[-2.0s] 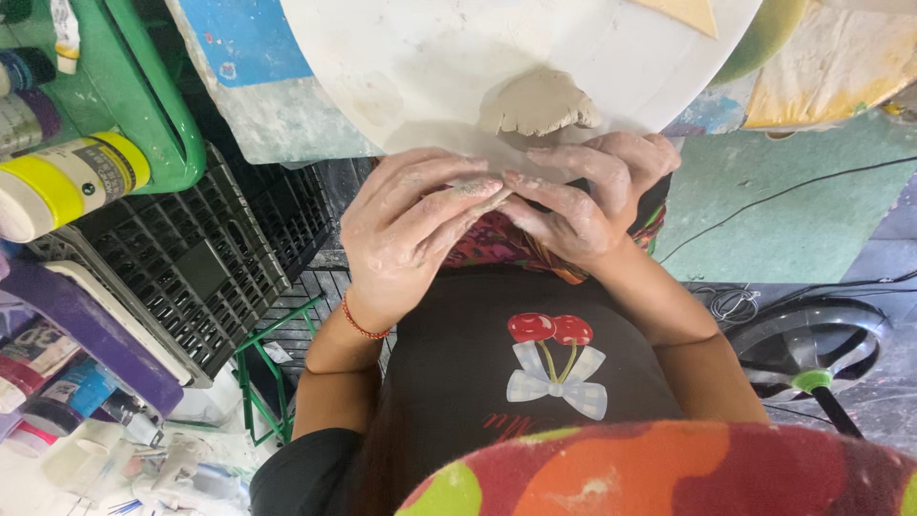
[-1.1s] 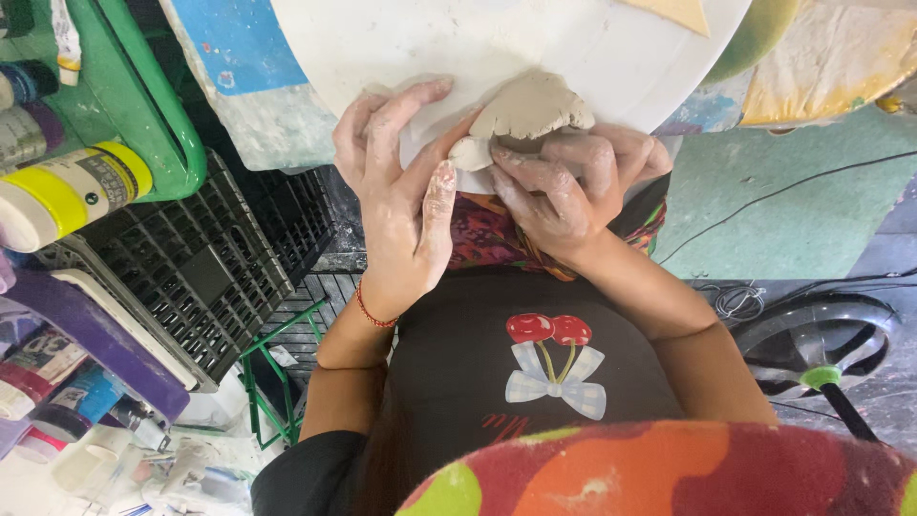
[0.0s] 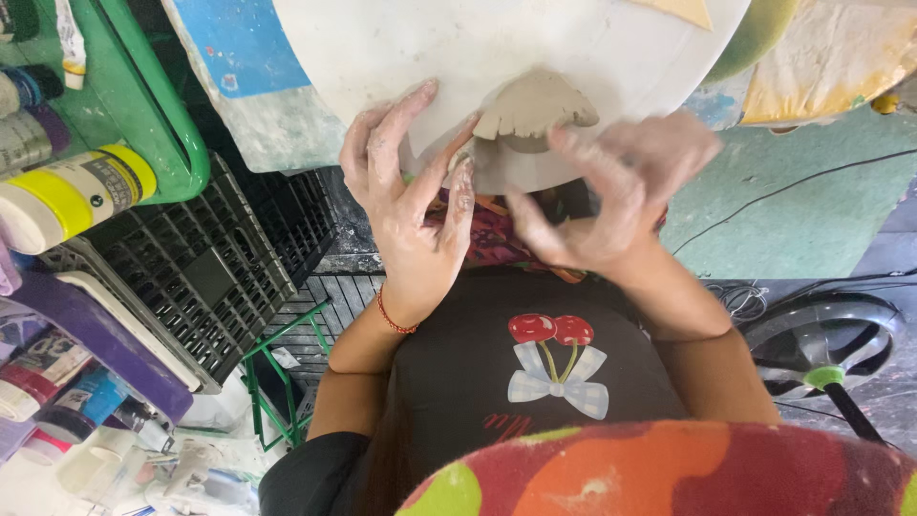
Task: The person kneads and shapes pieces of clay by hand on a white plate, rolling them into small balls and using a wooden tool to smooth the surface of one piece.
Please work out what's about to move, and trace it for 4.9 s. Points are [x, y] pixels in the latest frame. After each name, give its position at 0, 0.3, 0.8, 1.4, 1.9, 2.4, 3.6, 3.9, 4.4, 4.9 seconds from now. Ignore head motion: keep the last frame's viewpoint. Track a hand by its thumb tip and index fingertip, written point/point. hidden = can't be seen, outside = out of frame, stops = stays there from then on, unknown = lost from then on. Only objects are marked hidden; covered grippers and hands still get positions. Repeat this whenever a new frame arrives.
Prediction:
large piece of grey clay: [536, 106] [501, 109] [523, 91] [537, 87] [546, 74] [491, 28] [425, 91] [402, 93] [419, 34] [419, 34]
small piece of grey clay: [470, 155] [479, 136] [482, 125] [493, 126] [478, 124] [404, 84] [384, 121] [383, 125] [394, 112] [392, 103]
left hand: [467, 165]/[472, 122] [480, 156]/[464, 146] [492, 140]/[482, 119] [526, 136]/[499, 113] [509, 124]/[487, 105] [428, 96]/[426, 80] [396, 142]/[366, 107] [388, 131]/[365, 99] [390, 108]/[368, 87] [394, 119]/[355, 89]
right hand: [525, 182]/[549, 132] [538, 116]/[509, 86] [537, 112]/[516, 78] [529, 119]/[509, 98] [579, 90]/[554, 36] [549, 46]/[558, 5] [465, 93]/[445, 73] [452, 94]/[422, 56] [452, 144]/[439, 112] [441, 153]/[410, 116]

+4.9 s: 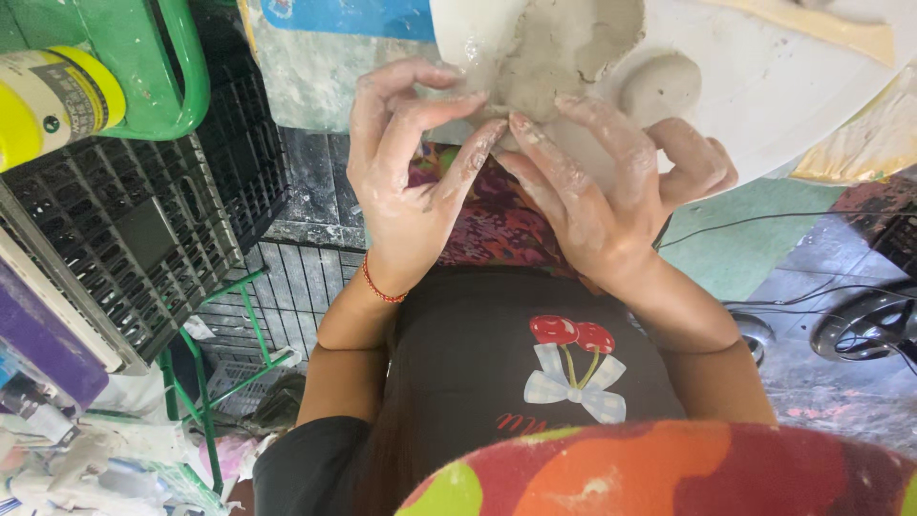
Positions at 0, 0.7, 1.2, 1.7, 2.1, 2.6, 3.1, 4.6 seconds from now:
large piece of grey clay: [562, 54] [580, 55] [566, 64] [567, 47] [566, 35] [560, 62] [564, 51] [564, 51]
small piece of grey clay: [502, 115] [546, 134] [552, 125] [543, 92] [556, 89] [552, 105] [558, 100] [558, 100]
small piece of grey clay: hidden hidden hidden hidden hidden [781, 7] [656, 93] [567, 218]
left hand: [499, 132]/[477, 94] [523, 153]/[540, 100] [540, 142]/[524, 103] [555, 139]/[553, 101] [544, 90]/[537, 65] [534, 137]/[544, 108] [562, 149]/[531, 73] [548, 193]/[543, 176]
right hand: [526, 172]/[523, 133] [571, 178]/[569, 141] [587, 168]/[609, 104] [597, 156]/[597, 104] [594, 141]/[592, 92] [776, 66]/[839, 9] [634, 114]/[700, 77] [544, 263]/[565, 198]

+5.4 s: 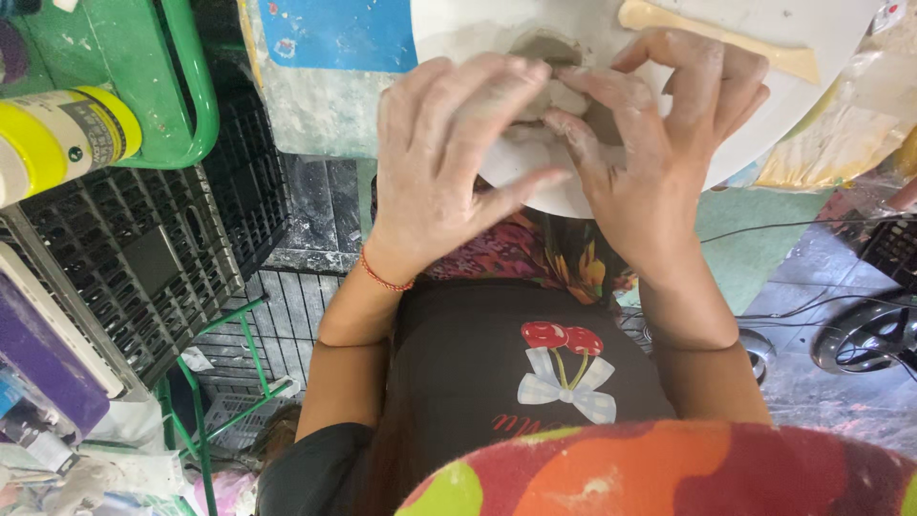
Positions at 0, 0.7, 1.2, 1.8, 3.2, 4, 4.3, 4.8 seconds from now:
large piece of grey clay: [545, 64] [553, 82] [558, 113] [579, 106] [420, 152] [530, 184] [552, 203] [577, 215]
small piece of grey clay: [562, 99] [555, 113] [549, 127] hidden hidden hidden hidden hidden
left hand: [558, 170]/[526, 81] [535, 137]/[540, 86] [570, 148]/[548, 105] [546, 143]/[563, 88] [387, 103]/[410, 180] [470, 109]/[531, 155] [474, 146]/[542, 144] [583, 174]/[551, 166]
right hand: [554, 121]/[581, 86] [573, 156]/[579, 109] [580, 155]/[579, 110] [595, 172]/[602, 106] [507, 237]/[522, 206] [540, 229]/[589, 164] [594, 248]/[597, 129] [609, 157]/[610, 163]

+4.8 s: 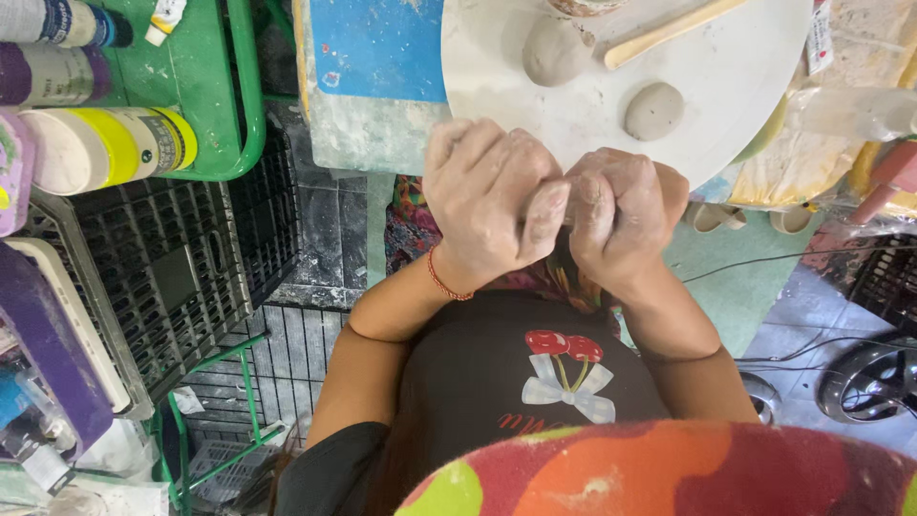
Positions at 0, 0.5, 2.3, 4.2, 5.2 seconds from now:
large piece of grey clay: [565, 208] [570, 216] hidden outside outside
left hand: [568, 174]/[542, 174] [537, 164]/[526, 157] unknown
right hand: [591, 169]/[593, 176] [543, 236]/[577, 181] outside outside outside

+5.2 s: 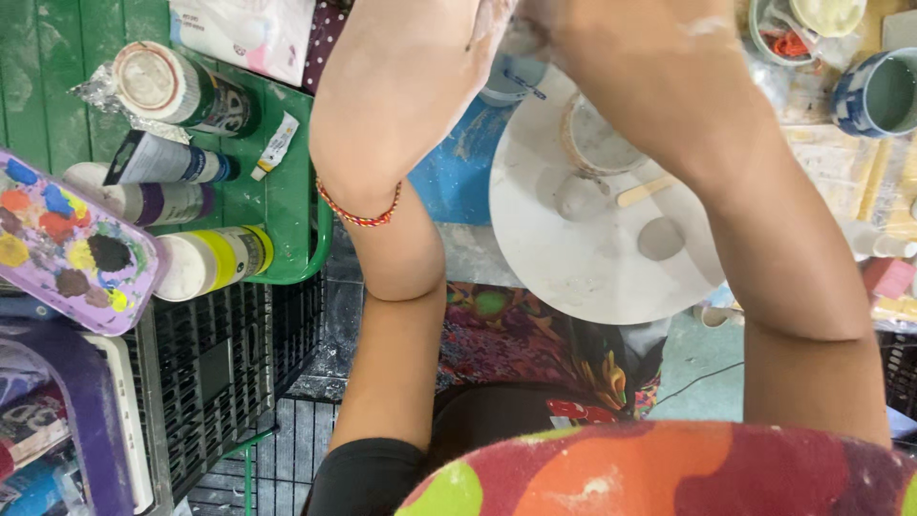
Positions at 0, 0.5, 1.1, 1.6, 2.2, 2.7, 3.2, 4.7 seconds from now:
large piece of grey clay: [521, 32] [508, 43] [739, 31] [782, 111] [784, 81] [751, 130] [763, 142] [708, 130]
left hand: [498, 3]/[480, 5] outside/[432, 1] outside [800, 36]/[767, 57] outside/[782, 47] [736, 54]/[678, 125] outside/[778, 58] [783, 23]/[729, 95]
right hand: [577, 27]/[584, 23] [555, 18]/[564, 22] [772, 39]/outside [748, 127]/[860, 101] [691, 166]/[866, 47] [660, 160]/[792, 64] [688, 147]/[776, 93] [863, 161]/outside

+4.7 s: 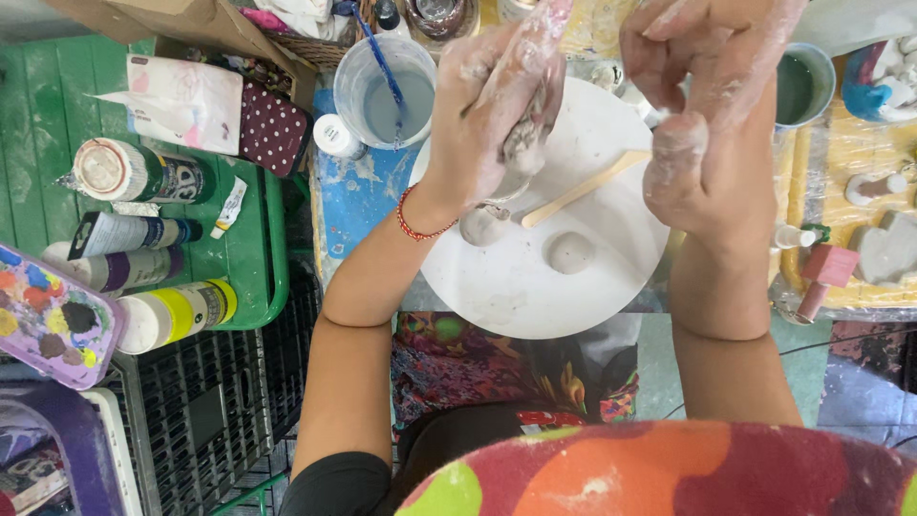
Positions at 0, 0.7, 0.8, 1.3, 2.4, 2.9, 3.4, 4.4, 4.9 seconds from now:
large piece of grey clay: [524, 136] [747, 80] [805, 46] [587, 85] [501, 121] [550, 88] [600, 161] [584, 96] [579, 119]
left hand: [536, 43]/[538, 106] [469, 46]/outside [477, 35]/outside [504, 31]/outside [463, 13]/[468, 135] [528, 68]/outside [553, 89]/[599, 53] [522, 31]/[556, 85] [552, 124]/outside
right hand: [638, 137]/[670, 38] [846, 67]/[710, 61] outside/[781, 74] [571, 106]/[565, 40] [659, 146]/[595, 43] [586, 135]/outside [580, 198]/[629, 124] [698, 62]/[667, 34] [531, 190]/[593, 74]

